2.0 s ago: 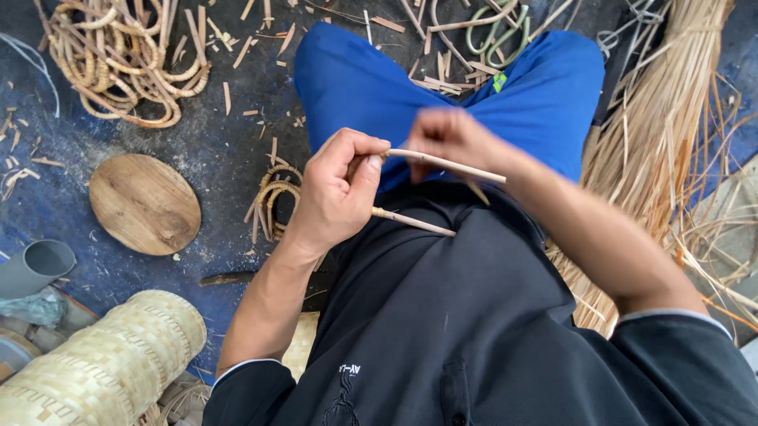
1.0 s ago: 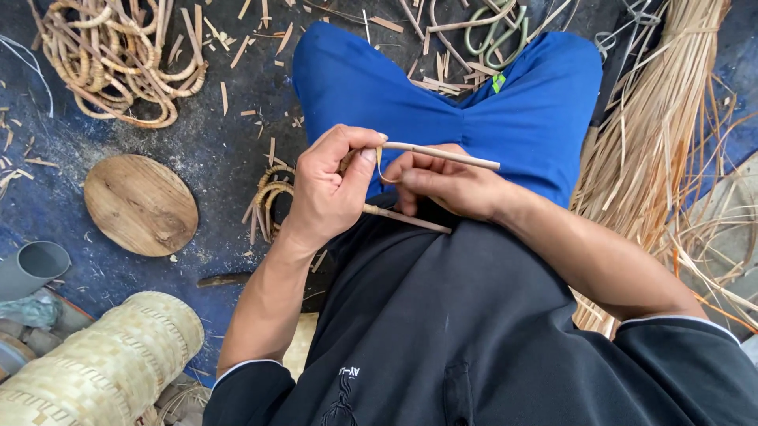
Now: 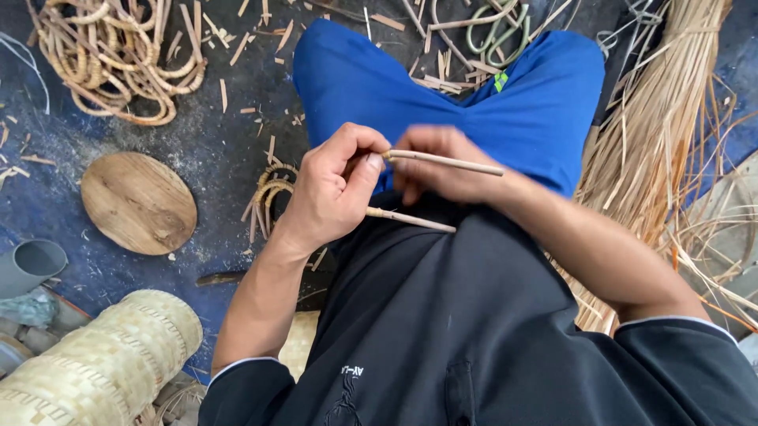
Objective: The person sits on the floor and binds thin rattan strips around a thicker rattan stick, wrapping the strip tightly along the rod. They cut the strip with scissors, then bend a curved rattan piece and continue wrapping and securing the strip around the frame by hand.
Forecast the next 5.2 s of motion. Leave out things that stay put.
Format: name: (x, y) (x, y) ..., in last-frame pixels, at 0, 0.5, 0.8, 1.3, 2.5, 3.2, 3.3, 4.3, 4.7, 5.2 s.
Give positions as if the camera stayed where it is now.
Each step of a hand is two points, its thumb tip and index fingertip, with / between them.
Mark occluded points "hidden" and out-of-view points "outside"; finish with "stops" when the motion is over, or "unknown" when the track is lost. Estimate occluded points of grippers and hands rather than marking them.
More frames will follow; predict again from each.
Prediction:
thin rattan binding strip: (390, 159) (392, 174) (387, 174) (397, 174) (392, 171) (398, 182) (402, 179) (386, 158) (393, 173) (401, 176)
right hand: (398, 164)/(391, 162) (437, 216)/(412, 184) (400, 198)/(399, 186) (422, 186)/(404, 205) (408, 198)/(394, 196) (433, 200)/(421, 194) (423, 208)/(408, 190) (425, 195)/(398, 171) (404, 202)/(387, 187) (412, 192)/(400, 190)

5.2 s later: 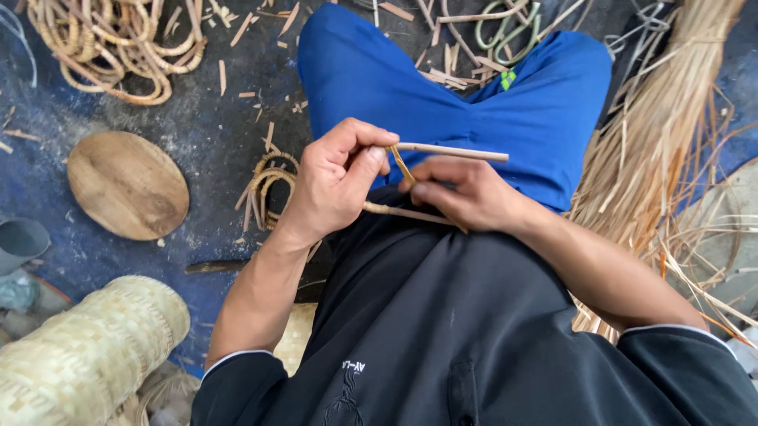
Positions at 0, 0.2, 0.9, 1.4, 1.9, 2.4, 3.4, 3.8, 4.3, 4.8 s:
U-shaped rattan stick: (403, 146) (404, 153) (402, 146) (404, 121) (424, 140) (434, 176) (442, 188) (442, 187) (440, 172) (436, 171)
thin rattan binding strip: (407, 175) (393, 154) (406, 92) (398, 181) (418, 117) (473, 172) (453, 190) (452, 190) (449, 173) (445, 179)
left hand: (380, 153)/(392, 146) (381, 158)/(388, 149) (381, 145)/(394, 139) (377, 126)/(390, 117) (398, 147)/(407, 140) (420, 182)/(430, 171) (435, 190)/(444, 177) (435, 187)/(447, 177) (435, 173)/(444, 166) (435, 171)/(444, 165)
right hand: (418, 192)/(405, 190) (406, 158)/(400, 155) (478, 80)/(477, 51) (415, 183)/(398, 148) (426, 106)/(426, 96) (484, 181)/(470, 173) (466, 186)/(461, 181) (466, 188)/(459, 181) (447, 190)/(459, 166) (452, 185)/(451, 165)

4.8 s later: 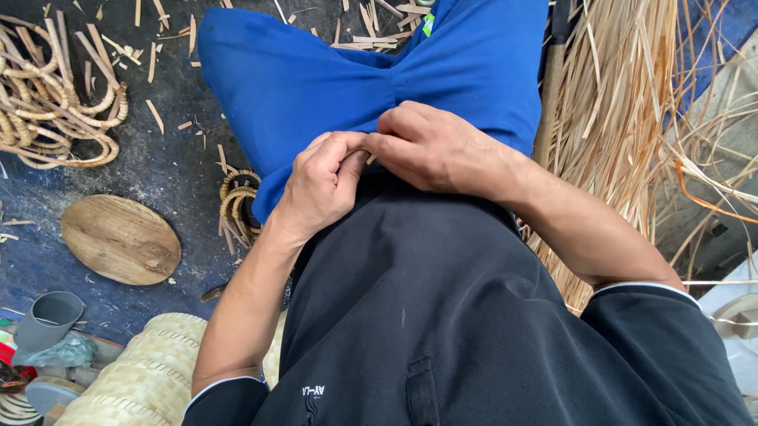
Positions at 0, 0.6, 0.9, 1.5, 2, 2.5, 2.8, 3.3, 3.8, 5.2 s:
U-shaped rattan stick: (360, 151) (373, 146) (371, 145) (369, 143) (371, 145) (373, 145) (374, 142) (374, 141) (372, 139) (389, 153)
thin rattan binding strip: (371, 157) (391, 129) (376, 153) (383, 140) (378, 145) (380, 144) (383, 138) (383, 136) (378, 139) (371, 179)
right hand: (383, 160)/(369, 142) (393, 112)/(395, 105) (388, 141)/(384, 135) (389, 144)/(392, 138) (392, 144)/(390, 139) (394, 144)/(389, 137) (381, 155)/(381, 127) (389, 134)/(385, 118) (381, 151)/(382, 136) (405, 168)/(400, 144)

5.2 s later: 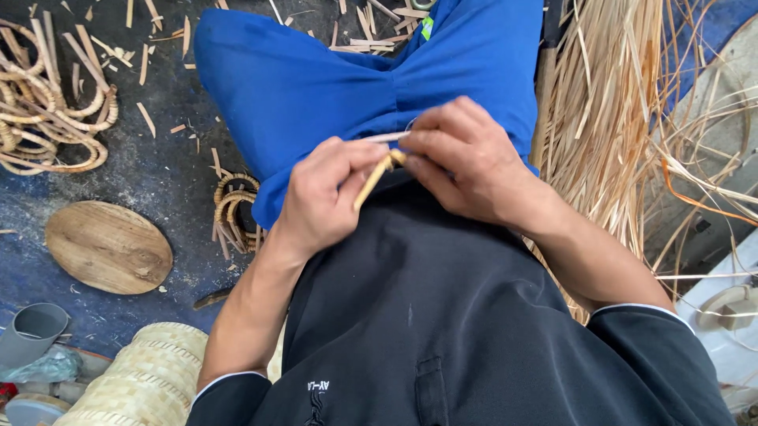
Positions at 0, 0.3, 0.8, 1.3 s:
U-shaped rattan stick: (391, 154) (395, 185) (388, 181) (397, 152)
thin rattan binding strip: (373, 180) (384, 224) (405, 207) (389, 174)
left hand: (367, 165)/(378, 150) (383, 205)/(394, 192) (391, 192)/(401, 174) (389, 163)/(394, 151)
right hand: (407, 169)/(402, 145) (414, 204)/(409, 190) (418, 192)/(424, 187) (407, 149)/(414, 154)

